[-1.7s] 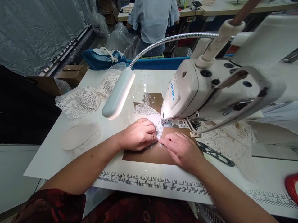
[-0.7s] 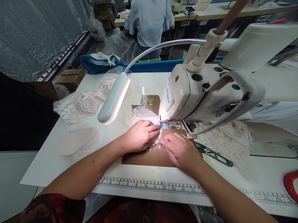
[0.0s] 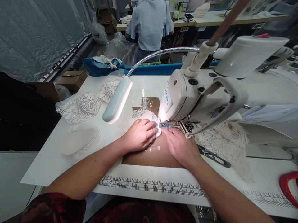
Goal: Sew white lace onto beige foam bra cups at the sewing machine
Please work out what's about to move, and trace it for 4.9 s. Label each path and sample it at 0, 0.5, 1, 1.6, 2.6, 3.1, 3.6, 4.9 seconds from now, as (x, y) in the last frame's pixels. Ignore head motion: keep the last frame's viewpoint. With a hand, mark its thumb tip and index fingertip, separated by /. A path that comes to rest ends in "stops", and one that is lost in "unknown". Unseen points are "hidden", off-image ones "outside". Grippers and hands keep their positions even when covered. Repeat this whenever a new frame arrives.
beige foam bra cup with white lace: (146, 122) (146, 121) (144, 118) (138, 115) (130, 114) stops
beige foam bra cup with white lace: (78, 142) (78, 142) (78, 142) (78, 142) (147, 162) (152, 156) (151, 152) (146, 146)
left hand: (156, 137)/(158, 130) (156, 144)/(161, 139) (154, 135)/(159, 130) (144, 123)/(146, 118) (144, 155)/(149, 142) (157, 144)/(157, 138) (158, 147)/(160, 133) (157, 149)/(161, 137)
right hand: (171, 137)/(162, 129) (170, 141)/(160, 137) (170, 138)/(160, 132) (167, 138)/(160, 132) (171, 140)/(164, 136) (163, 147)/(162, 149) (165, 141)/(161, 135) (169, 141)/(160, 138)

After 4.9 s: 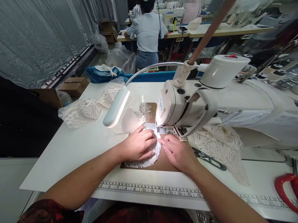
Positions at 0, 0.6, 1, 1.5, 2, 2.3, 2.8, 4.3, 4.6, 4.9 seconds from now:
beige foam bra cup with white lace: (144, 150) (145, 145) (145, 144) (144, 139) (145, 135) (145, 132) (143, 129) (144, 128) stops
left hand: (155, 153)/(158, 141) (153, 146)/(161, 140) (153, 146)/(160, 139) (152, 142)/(159, 136) (151, 138)/(158, 133) (152, 138)/(156, 131) (152, 146)/(158, 139) (152, 142)/(148, 144) stops
right hand: (166, 144)/(158, 142) (168, 140)/(160, 135) (165, 142)/(158, 138) (164, 141)/(158, 136) (164, 141)/(157, 138) (165, 140)/(158, 134) (166, 142)/(158, 137) (164, 148)/(158, 145) (165, 147)/(159, 143) (162, 147)/(156, 140)

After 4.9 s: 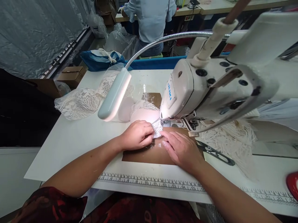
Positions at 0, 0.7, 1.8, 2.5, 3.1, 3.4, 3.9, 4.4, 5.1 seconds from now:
beige foam bra cup with white lace: (146, 118) (146, 120) (146, 119) (147, 118) (146, 117) (145, 116) (144, 115) (145, 129) (145, 131)
left hand: (153, 135)/(151, 138) (154, 141)/(157, 139) (154, 143)/(160, 139) (158, 137)/(162, 129) (156, 135)/(162, 128) (154, 134)/(162, 128) (154, 130)/(159, 122) (155, 142)/(154, 129) (152, 146)/(156, 142)
right hand: (166, 140)/(160, 133) (168, 147)/(160, 142) (172, 144)/(162, 139) (172, 144)/(163, 141) (172, 139)/(162, 133) (173, 138)/(162, 131) (172, 135)/(161, 128) (174, 136)/(165, 129) (173, 137)/(165, 135)

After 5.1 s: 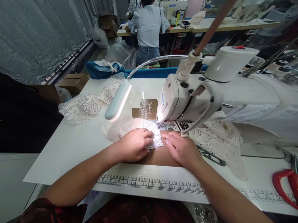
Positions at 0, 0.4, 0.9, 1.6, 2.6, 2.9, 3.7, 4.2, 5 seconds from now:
beige foam bra cup with white lace: (143, 134) (144, 129) (143, 129) (142, 132) (142, 127) (141, 125) (140, 120) (143, 131) (149, 155)
black thread snips: (211, 157) (211, 157) (211, 157) (211, 157) (211, 157) (211, 157) (211, 157) (211, 157) (201, 149)
left hand: (150, 148)/(153, 144) (151, 137)/(147, 142) (153, 137)/(146, 144) (154, 145)/(157, 139) (155, 139)/(158, 130) (151, 135)/(156, 129) (149, 130)/(151, 122) unknown
right hand: (169, 139)/(162, 138) (164, 139)/(158, 134) (160, 139)/(157, 133) (163, 147)/(161, 148) (166, 142)/(160, 139) (167, 142)/(160, 139) (162, 139)/(158, 133) (166, 143)/(160, 137) (204, 150)/(195, 144)

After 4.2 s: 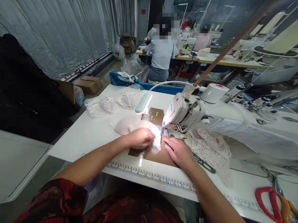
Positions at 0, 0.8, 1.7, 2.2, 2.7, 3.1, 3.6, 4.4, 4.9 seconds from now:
beige foam bra cup with white lace: (150, 131) (153, 150) (152, 154) (152, 156) (151, 159) (156, 161) (157, 165) stops
black thread snips: (205, 164) (197, 156) (167, 142) (164, 144) (161, 145) (167, 144) (164, 145) stops
right hand: (168, 144)/(163, 140) (199, 156)/(192, 152) (165, 144)/(161, 139) (162, 144)/(159, 145) (159, 144)/(158, 146) (161, 146)/(162, 149) (159, 146)/(158, 149) (164, 148)/(161, 146) (161, 146)/(160, 148)

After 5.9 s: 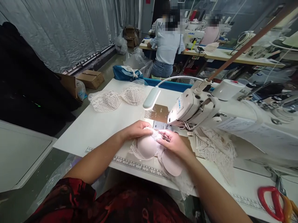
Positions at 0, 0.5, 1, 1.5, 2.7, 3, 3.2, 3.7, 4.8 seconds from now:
beige foam bra cup with white lace: (146, 146) (146, 148) (147, 147) (149, 147) (147, 147) (147, 146) (148, 148) (149, 148) (158, 144)
black thread snips: (164, 136) (166, 135) (166, 137) (168, 133) (166, 133) (163, 137) (162, 138) (163, 138) (171, 141)
left hand: (153, 132)/(152, 133) (160, 139)/(157, 138) (160, 138)/(160, 141) (161, 138)/(160, 142) (159, 139)/(157, 141) (159, 136)/(158, 138) (161, 138)/(157, 141) (161, 139)/(156, 142) (159, 131)/(160, 128)
right hand: (158, 139)/(157, 134) (160, 136)/(157, 134) (163, 139)/(159, 135) (163, 137)/(161, 135) (165, 135)/(161, 131) (163, 138)/(159, 136) (161, 139)/(158, 137) (161, 139)/(159, 138) (173, 144)/(165, 136)

